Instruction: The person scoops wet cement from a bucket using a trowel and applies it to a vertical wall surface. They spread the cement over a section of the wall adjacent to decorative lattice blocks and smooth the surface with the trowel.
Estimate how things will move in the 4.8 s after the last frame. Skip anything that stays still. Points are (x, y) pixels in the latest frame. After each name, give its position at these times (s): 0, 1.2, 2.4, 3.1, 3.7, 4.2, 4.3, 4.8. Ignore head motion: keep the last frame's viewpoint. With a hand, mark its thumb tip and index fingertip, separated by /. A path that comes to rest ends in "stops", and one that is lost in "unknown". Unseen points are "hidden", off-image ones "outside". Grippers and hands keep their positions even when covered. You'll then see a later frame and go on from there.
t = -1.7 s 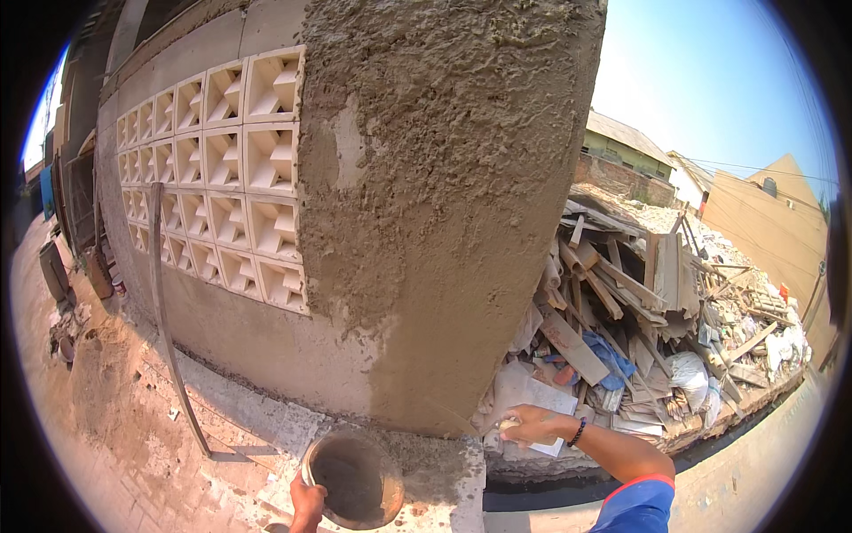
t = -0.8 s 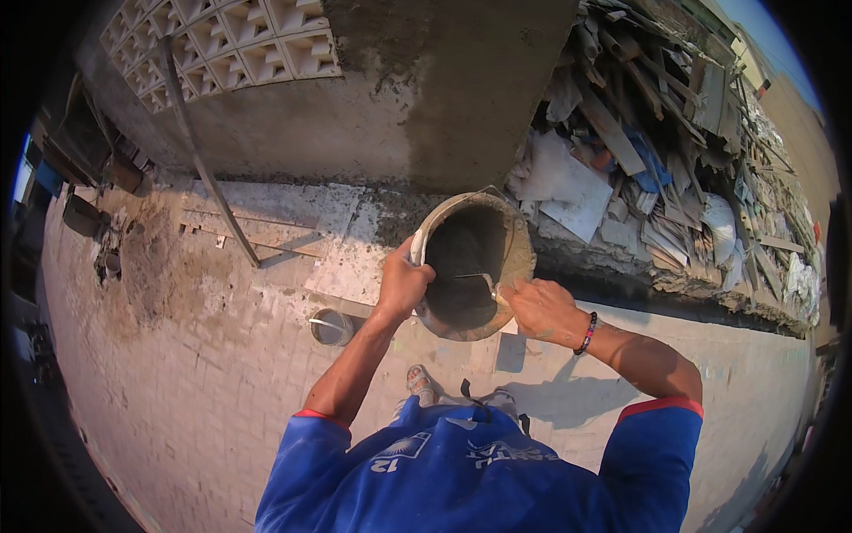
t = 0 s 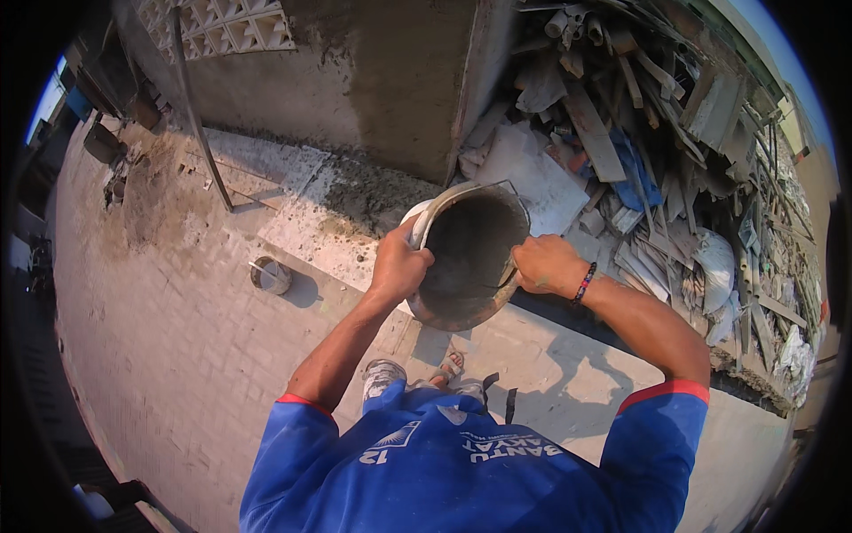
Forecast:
white cement bucket: (465, 256) (339, 121) (397, 191) (455, 228) (453, 234) (460, 267) (468, 267) (493, 259)
trowel with wooden handle: (503, 282) (373, 29) hidden (511, 218) (465, 226) (490, 219) (490, 232) (501, 265)
left hand: (424, 257)/(427, 219) (296, 141)/(291, 110) (380, 223)/(349, 207) (445, 265)/(415, 245) (437, 276)/(407, 251) (447, 300)/(419, 271) (456, 300)/(426, 270) (471, 297)/(434, 268)
right hand: (530, 276)/(530, 265) (438, 23)/outside unknown

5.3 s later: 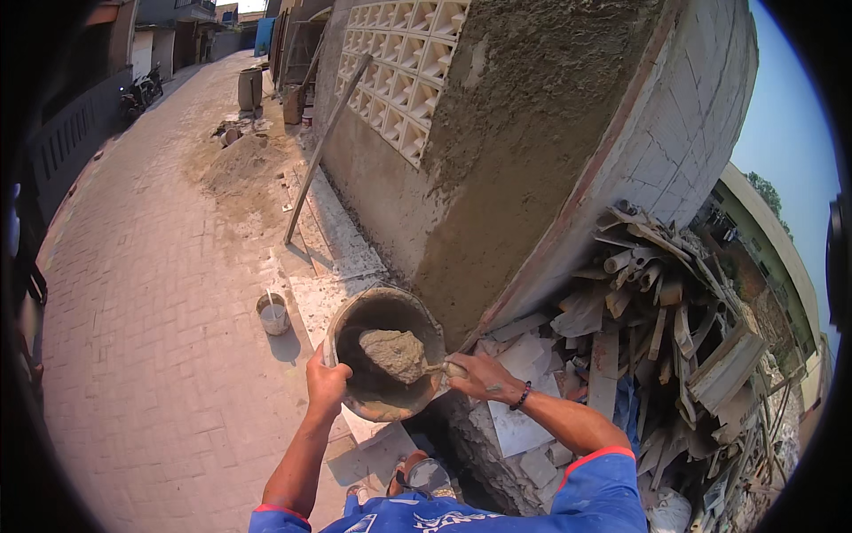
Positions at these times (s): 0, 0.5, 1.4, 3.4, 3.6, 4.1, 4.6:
white cement bucket: (383, 356) (382, 306) (393, 269) (359, 350) (369, 339) (385, 317) (386, 286)
trowel with wooden handle: (419, 366) (486, 128) outside (397, 349) (410, 356) (403, 341) (416, 305)
left hand: (347, 369)/(339, 340) (355, 321)/(346, 299) (369, 286)/(373, 297) (335, 356)/(337, 323) (347, 347)/(349, 314) (356, 319)/(357, 291) (353, 296)/(355, 270)
right hand: (452, 381)/(451, 365) (526, 143)/(526, 124) outside (407, 360)/(409, 349) (418, 368)/(420, 358) (422, 356)/(426, 345) (437, 324)/(438, 309)

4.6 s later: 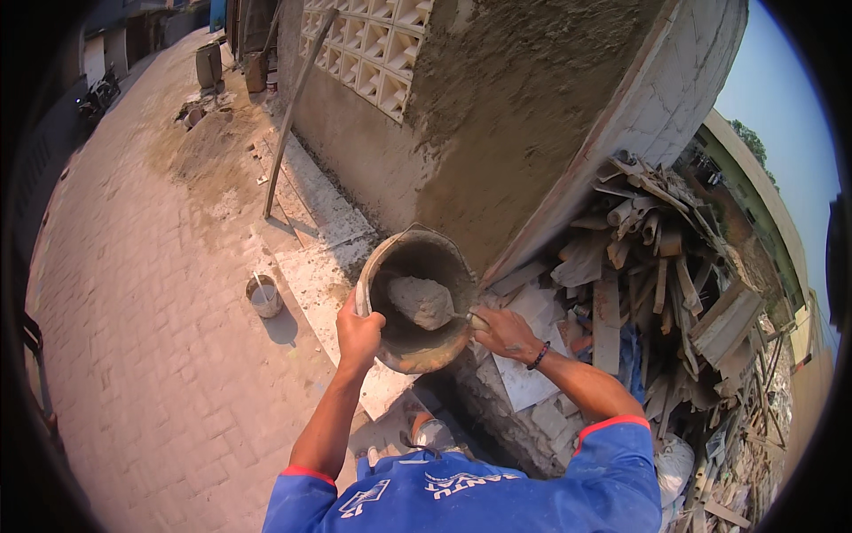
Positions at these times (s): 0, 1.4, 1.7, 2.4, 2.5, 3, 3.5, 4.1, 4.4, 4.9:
white cement bucket: (417, 301) (401, 304) (409, 305) (452, 271) (456, 263) (477, 263) (501, 236) (483, 223) (469, 251) (450, 276)
trowel with wooden handle: (449, 313) (521, 179) (611, 106) (467, 252) (466, 263) (500, 280) (508, 254) (577, 172) (621, 96) (501, 263)
left hand: (379, 319)/(374, 284) (380, 319)/(368, 299) (387, 319)/(377, 300) (422, 288)/(417, 266) (424, 278)/(420, 256) (459, 276)/(453, 247) (468, 245)/(460, 222) (460, 235)/(448, 215) (448, 261)/(437, 242) (427, 294)/(415, 276)
right hand: (476, 334)/(473, 315) (557, 172)/(555, 178) (626, 120)/(627, 122) (495, 277)/(486, 264) (496, 288)/(488, 277) (514, 288)/(510, 277) (530, 271)/(529, 254) (612, 177)/(604, 163) (640, 107)/(639, 108) (527, 274)/(520, 274)

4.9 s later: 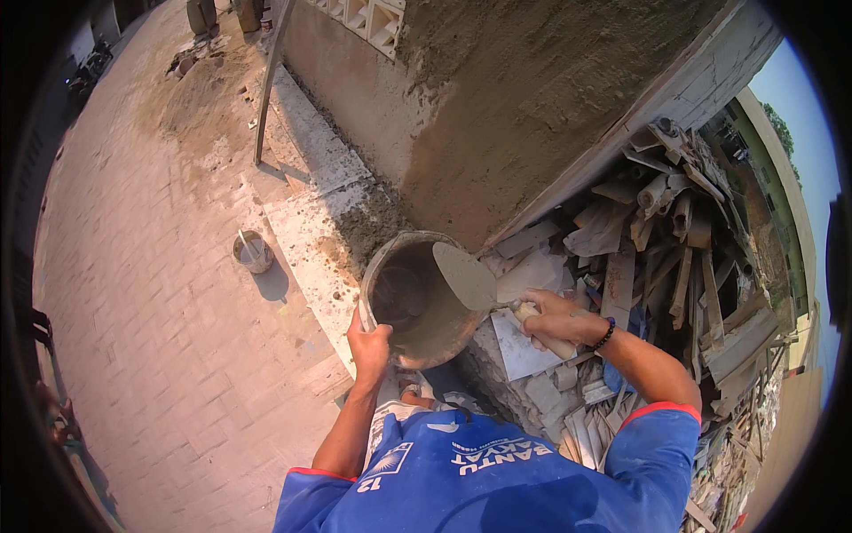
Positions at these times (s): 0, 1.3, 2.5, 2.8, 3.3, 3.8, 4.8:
white cement bucket: (422, 300) (335, 373) (351, 344) (341, 348) (345, 326) (331, 335) (376, 245)
trowel with wooden handle: (493, 300) (352, 386) (398, 366) (358, 367) (379, 333) (418, 254) hidden
left hand: (387, 330)/(374, 299) (304, 393)/(298, 360) (330, 389)/(327, 355) (315, 383)/(305, 349) (309, 355)/(299, 317) (298, 358)/(293, 347) (360, 305)/(361, 308)
right hand: (527, 327)/(518, 318) (376, 423)/(368, 392) (400, 379)/(403, 358) (371, 388)/(375, 367) (403, 361)/(412, 335) (463, 304)/(477, 266) unknown

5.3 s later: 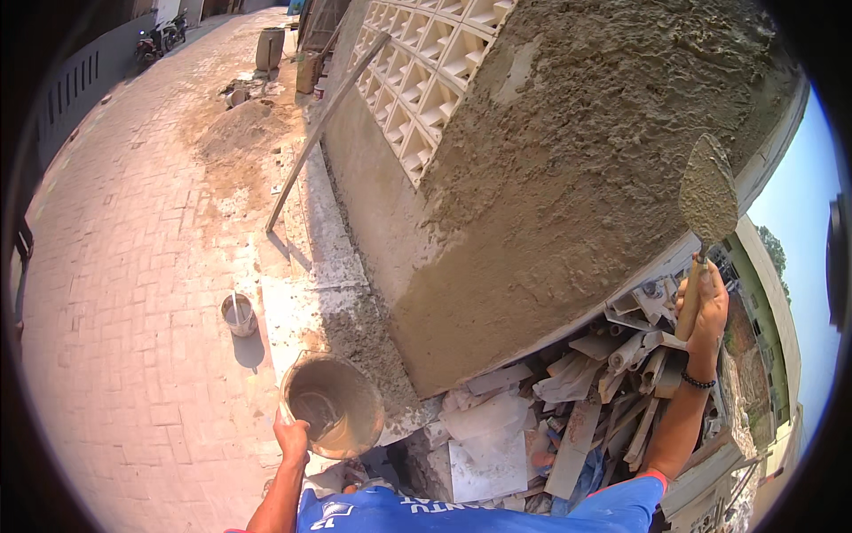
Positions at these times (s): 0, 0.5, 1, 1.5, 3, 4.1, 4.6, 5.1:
white cement bucket: (332, 405) (240, 370) (177, 316) (237, 221) (263, 130) (268, 139) stops
trowel with wooden handle: (703, 237) (271, 398) (185, 319) (242, 225) (268, 127) stops
left hand: (317, 407)/(303, 381) (165, 376)/(164, 356) (122, 302)/(123, 290) (203, 175)/(207, 171) (257, 99)/(256, 100) (273, 116)/(271, 120) (271, 110)/(268, 112) (359, 36)/(361, 28)
right hand: (729, 261)/(715, 250) (227, 410)/(236, 395) (178, 304)/(183, 306) (235, 210)/(242, 220) (261, 108)/(262, 110) (297, 90)/(297, 93) (291, 92)/(292, 94) (280, 87)/(283, 90)

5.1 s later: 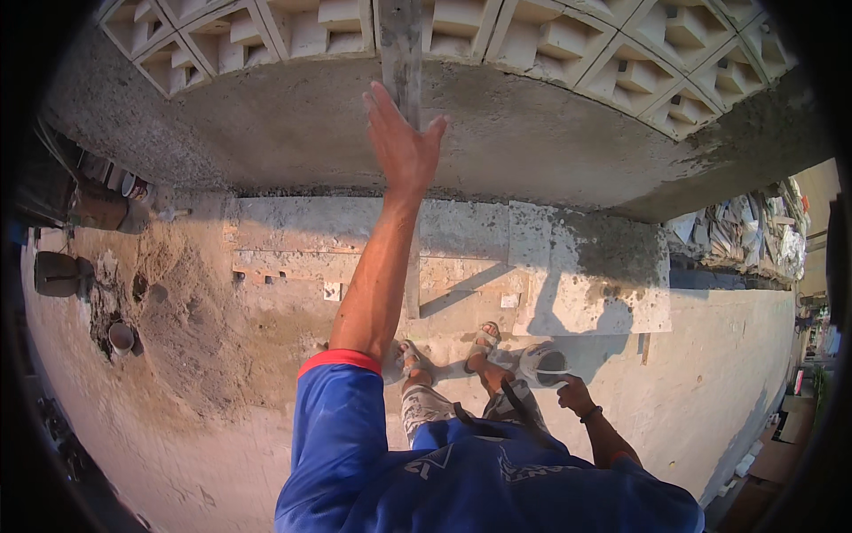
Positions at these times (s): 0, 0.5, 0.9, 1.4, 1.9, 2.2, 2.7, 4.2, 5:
long metal screed bar: (403, 93) (558, 114) (803, 248) (709, 201) (635, 147) (633, 105) (639, 102) (705, 88) (744, 91)
left hand: (437, 119)/(365, 90) (587, 170)/(556, 121) (827, 271)/(819, 191) (777, 133)/(734, 90) (508, 52)/(489, 62) (505, 39)/(491, 49) (542, 41)/(537, 48) (616, 33)/(608, 39) (672, 31)/(657, 34)
right hand: (555, 393)/(550, 382) (615, 380)/(611, 374) (628, 323)/(621, 318) (687, 239)/(662, 227) (680, 182)/(666, 182) (680, 128)/(670, 133) (684, 122)/(673, 138) (749, 108)/(738, 120) (778, 118)/(769, 119)

